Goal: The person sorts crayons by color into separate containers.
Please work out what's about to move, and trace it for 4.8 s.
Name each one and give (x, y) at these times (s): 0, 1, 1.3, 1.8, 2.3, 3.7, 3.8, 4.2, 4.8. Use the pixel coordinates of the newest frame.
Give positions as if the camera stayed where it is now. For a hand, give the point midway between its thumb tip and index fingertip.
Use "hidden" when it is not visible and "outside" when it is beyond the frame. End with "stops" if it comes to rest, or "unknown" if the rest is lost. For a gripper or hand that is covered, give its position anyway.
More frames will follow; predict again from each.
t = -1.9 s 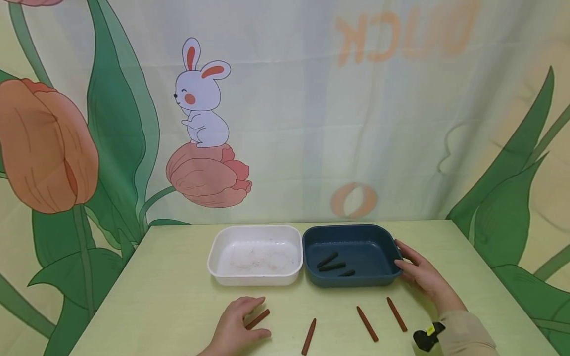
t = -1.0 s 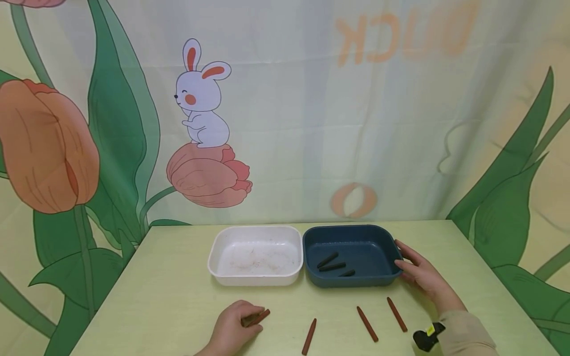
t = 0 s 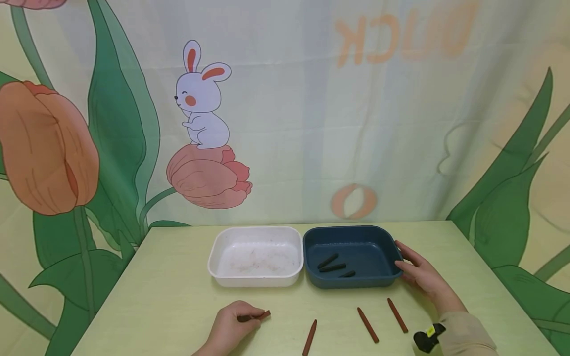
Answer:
brown crayon: (255, 317) (260, 294) (260, 281) (263, 261) (264, 247) (266, 259) stops
left hand: (265, 306) (269, 283) (268, 271) (271, 252) (272, 240) (256, 232) (253, 233) (239, 232) (220, 235)

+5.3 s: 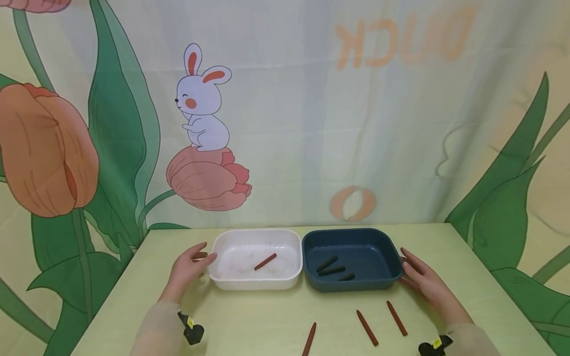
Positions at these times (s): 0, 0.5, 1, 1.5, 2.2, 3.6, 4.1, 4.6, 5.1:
brown crayon: (396, 317) (396, 317) (396, 317) (396, 317) (396, 317) (384, 310) (371, 295) (344, 288) (322, 285)
right hand: (393, 250) (399, 264) (396, 277) (391, 289) (385, 304) (377, 299) (364, 286) (339, 279) (320, 276)

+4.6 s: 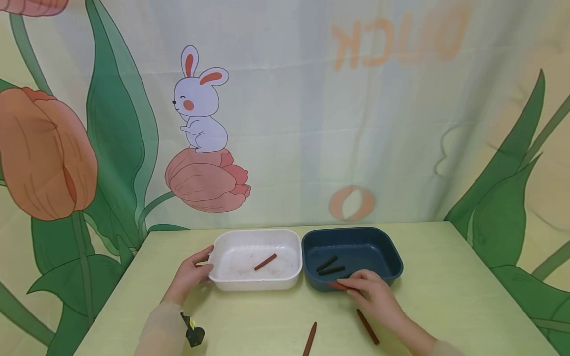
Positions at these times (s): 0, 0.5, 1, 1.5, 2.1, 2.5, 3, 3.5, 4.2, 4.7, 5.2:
brown crayon: (344, 288) (321, 285) (304, 280) (289, 280) (280, 268) (277, 258) (277, 251) (278, 277) stops
right hand: (338, 279) (319, 276) (304, 272) (290, 271) (280, 260) (280, 251) (279, 245) (284, 240) (311, 258) (329, 273) (349, 287)

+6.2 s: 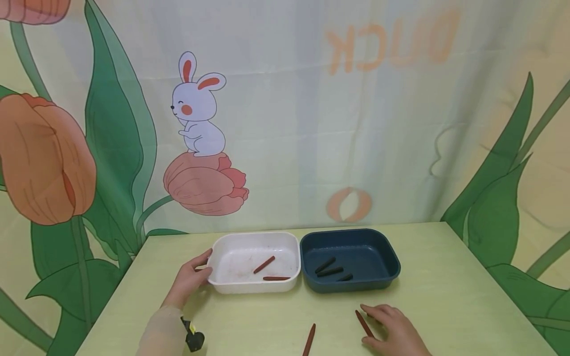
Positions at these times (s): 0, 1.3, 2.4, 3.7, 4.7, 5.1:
brown crayon: (366, 327) (366, 325) (361, 298) (326, 284) (290, 274) (287, 264)
right hand: (354, 312) (355, 313) (349, 287) (316, 275) (287, 265) (283, 257)

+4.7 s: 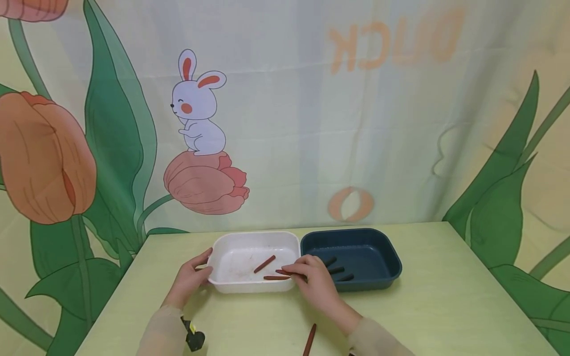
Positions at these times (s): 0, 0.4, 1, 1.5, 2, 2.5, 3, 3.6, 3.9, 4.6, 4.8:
brown crayon: (290, 274) (287, 264) (280, 256) (279, 253) (280, 264) stops
right hand: (287, 265) (283, 257) (277, 249) (276, 246) (277, 247) (282, 265) (294, 291) (302, 316) (302, 324) stops

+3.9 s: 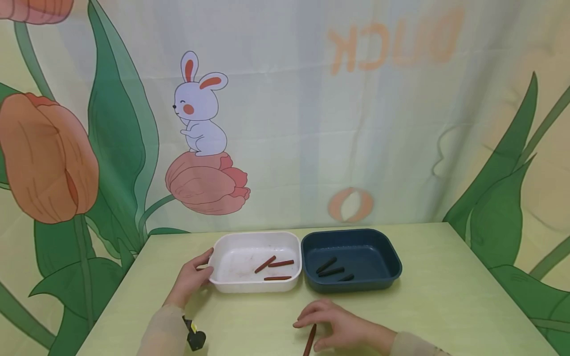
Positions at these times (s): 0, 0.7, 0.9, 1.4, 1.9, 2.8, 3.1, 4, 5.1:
brown crayon: (310, 340) (310, 340) (310, 340) (309, 339) (308, 338) (304, 316) (301, 306) (291, 284) (280, 259)
right hand: (303, 324) (303, 327) (303, 327) (304, 329) (303, 325) (301, 305) (299, 296) (290, 276) (278, 253)

